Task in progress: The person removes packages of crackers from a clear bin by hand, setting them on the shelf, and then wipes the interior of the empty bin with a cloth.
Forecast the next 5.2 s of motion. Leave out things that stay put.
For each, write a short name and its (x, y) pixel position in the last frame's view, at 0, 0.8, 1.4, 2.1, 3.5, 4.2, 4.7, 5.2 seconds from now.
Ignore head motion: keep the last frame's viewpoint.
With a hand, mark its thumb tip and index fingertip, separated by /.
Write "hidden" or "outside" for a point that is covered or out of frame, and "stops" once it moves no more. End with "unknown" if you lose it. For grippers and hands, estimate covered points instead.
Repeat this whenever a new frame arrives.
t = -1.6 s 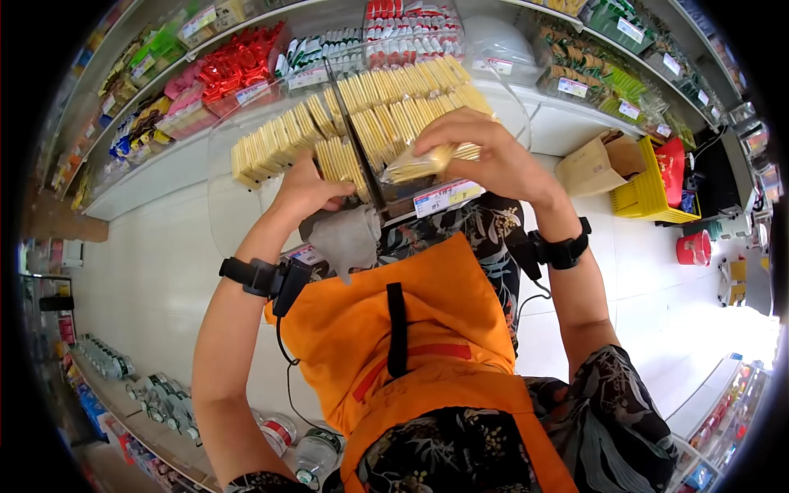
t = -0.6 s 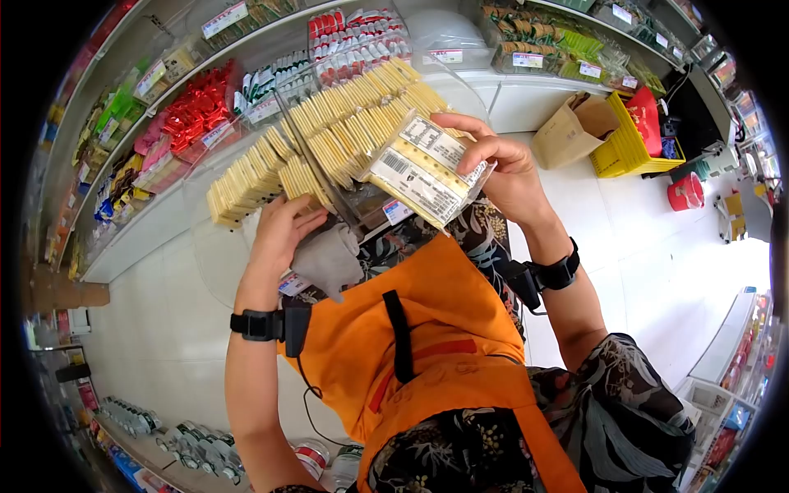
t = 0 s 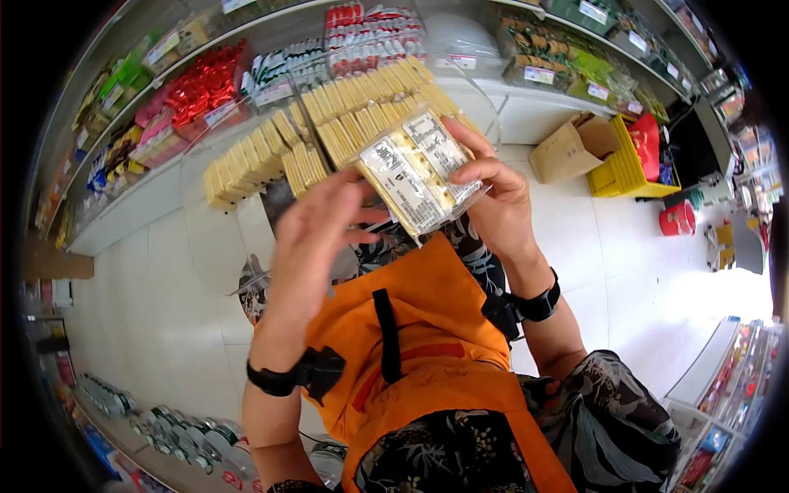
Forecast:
stack of yellow cracker packs: (417, 173) (322, 242) (316, 275) (320, 273) (331, 290) (339, 283) (338, 290) (316, 278)
yellow cracker packs: hidden (426, 152) (426, 152) (426, 152) (415, 155) (415, 174) (439, 308) (426, 317)
left hand: (351, 186)/(364, 171) (285, 232)/(294, 209) (283, 264)/(290, 242) (340, 286)/(268, 252) (287, 282)/(312, 246) (283, 281)/(313, 241) (284, 285)/(317, 246) (283, 297)/(283, 281)
right hand: (451, 185)/(448, 181) (362, 236)/(351, 205) (353, 272)/(341, 242) (363, 290)/(357, 257) (408, 152)/(409, 146) (464, 142)/(452, 139) (385, 253)/(371, 247) (392, 239)/(370, 249)

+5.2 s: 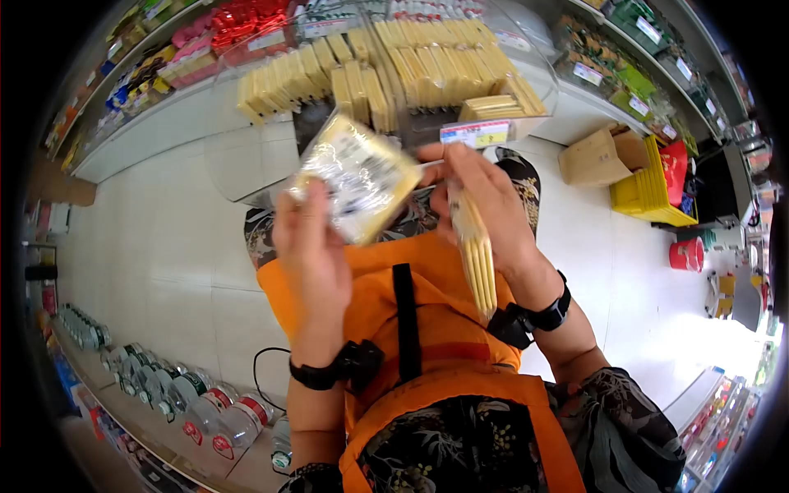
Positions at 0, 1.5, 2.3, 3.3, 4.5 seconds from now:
stack of yellow cracker packs: (355, 179) (439, 222) (408, 229) (417, 235) (416, 251)
yellow cracker packs: (473, 253) (438, 222) hidden hidden hidden
yellow cracker packs: (489, 106) (489, 106) (484, 107) (485, 169) (415, 255)
left hand: (309, 191)/(312, 176) (427, 233)/(425, 198) (401, 229)/(408, 216) (390, 214)/(416, 212) (394, 249)/(408, 219)
right hand: (460, 146)/(426, 160) (476, 211)/(457, 176) (479, 100)/(486, 95) (473, 116)/(472, 131) (487, 144)/(493, 111)

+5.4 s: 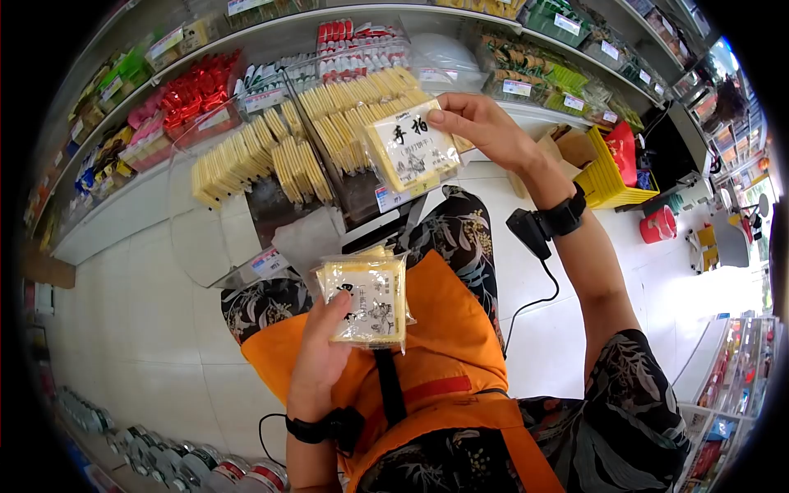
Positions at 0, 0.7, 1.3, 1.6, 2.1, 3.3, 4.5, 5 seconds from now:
stack of yellow cracker packs: (365, 299) (353, 294) (240, 187) (256, 182) (258, 182) (254, 189) stops
yellow cracker packs: (412, 147) (349, 292) hidden hidden hidden hidden hidden hidden
stack of yellow cracker packs: hidden (448, 133) (448, 133) (448, 133) (448, 133) (433, 128) (372, 212) (323, 208)
left hand: (343, 297)/(354, 275) (338, 287)/(324, 239) (257, 183)/(204, 174) (276, 179)/(224, 171) (271, 202)/(245, 160) (228, 190)/(188, 157) (311, 223)/(349, 210) (284, 227)/(312, 208)
right hand: (428, 118)/(421, 127) (315, 246)/(304, 224) (298, 240)/(307, 230) (274, 247)/(304, 231) (272, 244)/(294, 228) (435, 145)/(452, 127) (388, 180)/(370, 171) (444, 116)/(420, 118)

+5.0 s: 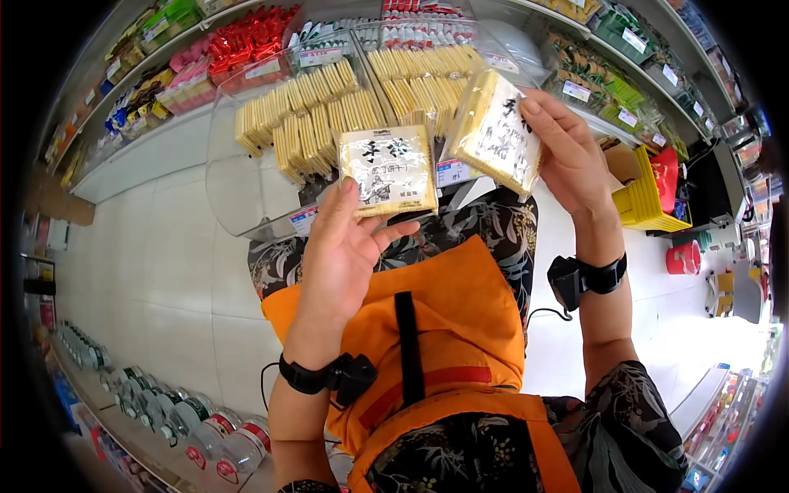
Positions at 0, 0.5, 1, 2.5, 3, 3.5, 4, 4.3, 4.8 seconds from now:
stack of yellow cracker packs: (388, 170) (443, 259) (420, 238) (374, 180) (416, 217) (406, 188) (420, 205) (419, 213) (252, 138)
yellow cracker packs: hidden (533, 91) (493, 97) (476, 167) (454, 185) (565, 121) (574, 133) (456, 185) (245, 130)
left hand: (346, 183)/(377, 168) (341, 201)/(419, 214) (392, 243)/(408, 221) (353, 175)/(341, 131) (413, 173)/(410, 148) (384, 170)/(386, 141) (394, 183)/(399, 153) (403, 188)/(404, 162) (252, 146)/(217, 93)
right hand: (532, 104)/(505, 99) (438, 226)/(421, 210) (496, 94)/(500, 94) (503, 94)/(491, 99) (458, 111)/(450, 117) (552, 95)/(493, 83) (535, 110)/(510, 99) (463, 126)/(450, 136) (363, 156)/(360, 135)

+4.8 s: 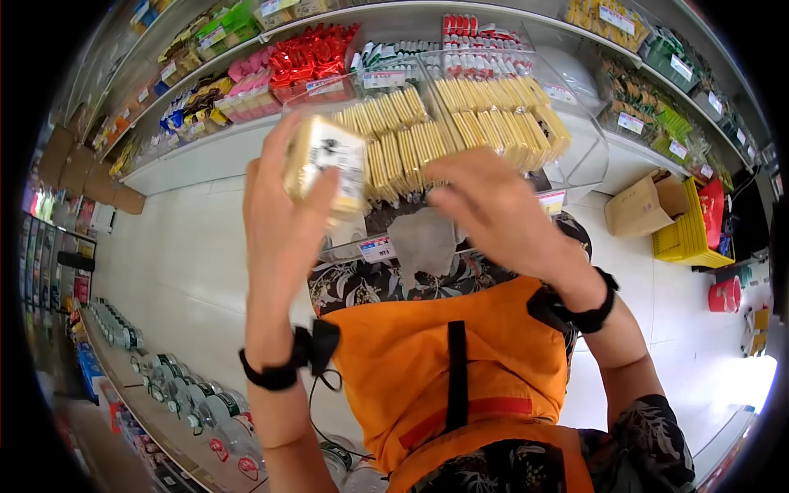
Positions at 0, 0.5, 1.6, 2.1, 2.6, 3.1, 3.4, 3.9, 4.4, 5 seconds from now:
stack of yellow cracker packs: (328, 166) (328, 161) (324, 173) (322, 183) stops
stack of yellow cracker packs: (550, 131) (550, 131) (550, 131) (547, 134) (544, 137) (565, 123) (547, 199) (489, 221) (524, 195) (496, 232)
left hand: (330, 177)/(292, 118) (343, 167)/(316, 132) (369, 200)/(368, 200) (382, 210)/(374, 213) (413, 215)/(412, 211) (424, 219)/(421, 217) (508, 240)/(450, 143) (496, 252)/(452, 205) (365, 234)/(397, 211) (472, 261)/(465, 220)
right hand: (442, 199)/(439, 176) (427, 243)/(422, 227) (438, 243)/(433, 233) (519, 126)/(531, 96) (546, 143)/(561, 131) (573, 123)/(596, 104) (570, 180)/(562, 134) (559, 212)/(520, 166) (562, 189)/(544, 165) (547, 211)/(546, 182)

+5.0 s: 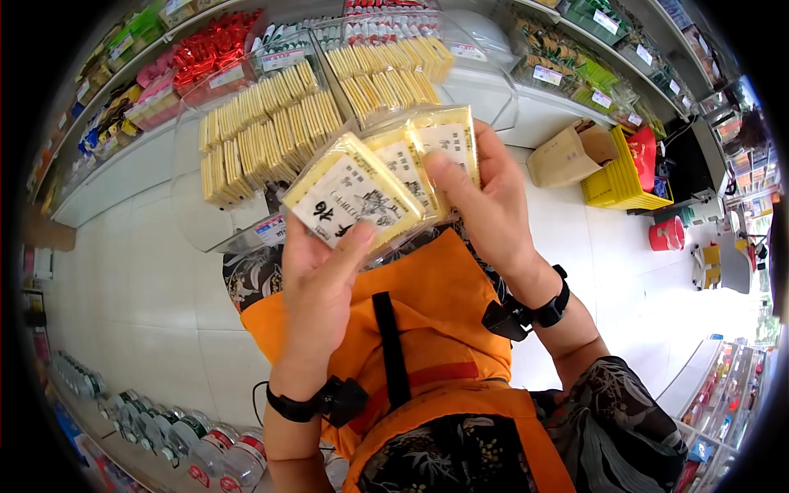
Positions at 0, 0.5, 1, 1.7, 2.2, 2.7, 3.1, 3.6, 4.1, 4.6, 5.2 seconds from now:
stack of yellow cracker packs: (382, 185) (363, 213) (221, 151) (213, 209) (217, 204) (227, 203) (233, 203) (231, 199) (227, 205) stops
stack of yellow cracker packs: (407, 89) (407, 89) (407, 89) (407, 89) (407, 89) (407, 89) (407, 89) (407, 89) (411, 98) (422, 97) (396, 264)
left hand: (357, 221)/(348, 179) (341, 228)/(354, 192) (236, 156)/(189, 122) (225, 199)/(229, 166) (222, 184)/(209, 143) (236, 198)/(211, 167) (239, 206)/(220, 168) (246, 207)/(226, 178) (252, 200)/(239, 164) (291, 213)/(282, 181) (397, 306)/(333, 172)
right hand: (435, 153)/(436, 125) (444, 144)/(415, 133) (337, 192)/(337, 149) (343, 209)/(339, 183) (340, 206)/(335, 184) (331, 213)/(328, 191) (348, 209)/(340, 192) (343, 196)/(344, 177) (397, 102)/(432, 71) (425, 105)/(455, 61) (444, 282)/(379, 157)

